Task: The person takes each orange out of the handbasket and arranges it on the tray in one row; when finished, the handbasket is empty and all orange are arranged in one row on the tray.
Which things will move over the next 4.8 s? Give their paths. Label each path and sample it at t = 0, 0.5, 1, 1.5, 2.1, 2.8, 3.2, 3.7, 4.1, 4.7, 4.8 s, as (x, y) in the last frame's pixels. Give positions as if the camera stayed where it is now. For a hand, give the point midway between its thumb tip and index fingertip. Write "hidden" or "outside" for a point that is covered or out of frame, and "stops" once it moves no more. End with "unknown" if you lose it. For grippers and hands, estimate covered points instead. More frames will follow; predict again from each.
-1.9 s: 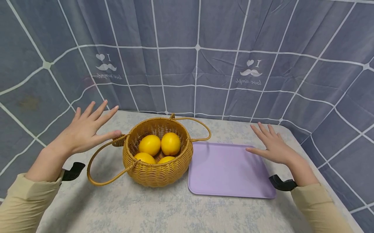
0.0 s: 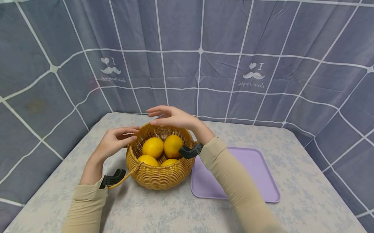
right hand: (148, 118) (144, 125) (147, 131) (148, 139) (149, 145) (150, 144) (152, 143) (153, 144) (151, 144) (149, 144) (148, 145)

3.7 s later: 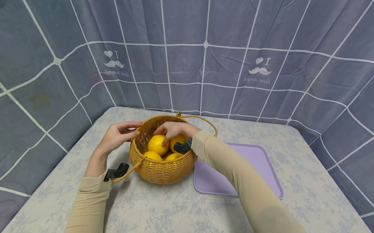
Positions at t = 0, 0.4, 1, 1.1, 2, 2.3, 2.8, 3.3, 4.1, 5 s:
orange: (158, 144) (158, 144) (156, 142) (157, 142) (158, 138) (168, 129) (197, 130) (215, 143) (211, 160) (207, 161)
right hand: (156, 140) (154, 140) (151, 140) (151, 140) (153, 136) (163, 127) (193, 128) (213, 141) (209, 159) (206, 159)

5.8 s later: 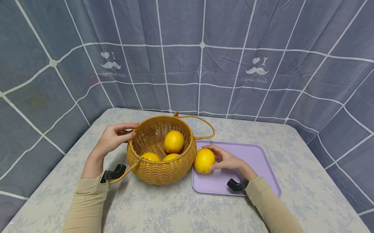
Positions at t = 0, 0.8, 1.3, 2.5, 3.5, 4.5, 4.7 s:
right hand: (204, 158) (204, 157) (204, 157) (212, 137) (174, 113) (148, 134) (150, 137)

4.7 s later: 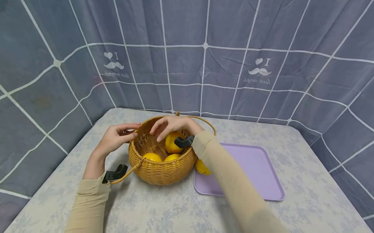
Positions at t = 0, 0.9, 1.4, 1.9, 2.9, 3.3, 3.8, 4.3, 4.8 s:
orange: (175, 143) (174, 144) (173, 145) (171, 146) (163, 147) (162, 146) (162, 145) (155, 141) (156, 128)
right hand: (152, 137) (157, 142) (160, 142) (159, 143) (159, 145) (158, 145) (158, 144) (153, 138) (155, 126)

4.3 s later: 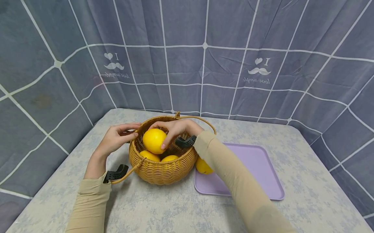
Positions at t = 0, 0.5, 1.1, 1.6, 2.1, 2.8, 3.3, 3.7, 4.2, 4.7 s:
orange: (155, 141) (155, 129) (184, 117) (216, 130) (229, 142) (230, 152) (229, 157) (229, 161) stops
right hand: (153, 139) (154, 127) (183, 114) (215, 128) (229, 141) (229, 151) (229, 156) (228, 159) stops

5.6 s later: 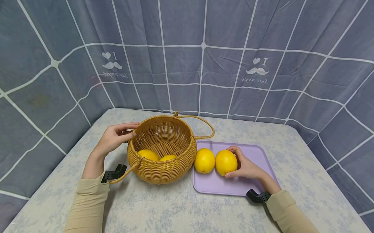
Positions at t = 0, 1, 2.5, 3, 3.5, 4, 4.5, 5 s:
right hand: (225, 162) (223, 161) (223, 161) (223, 160) (224, 159) (228, 153) (220, 140) (189, 124)

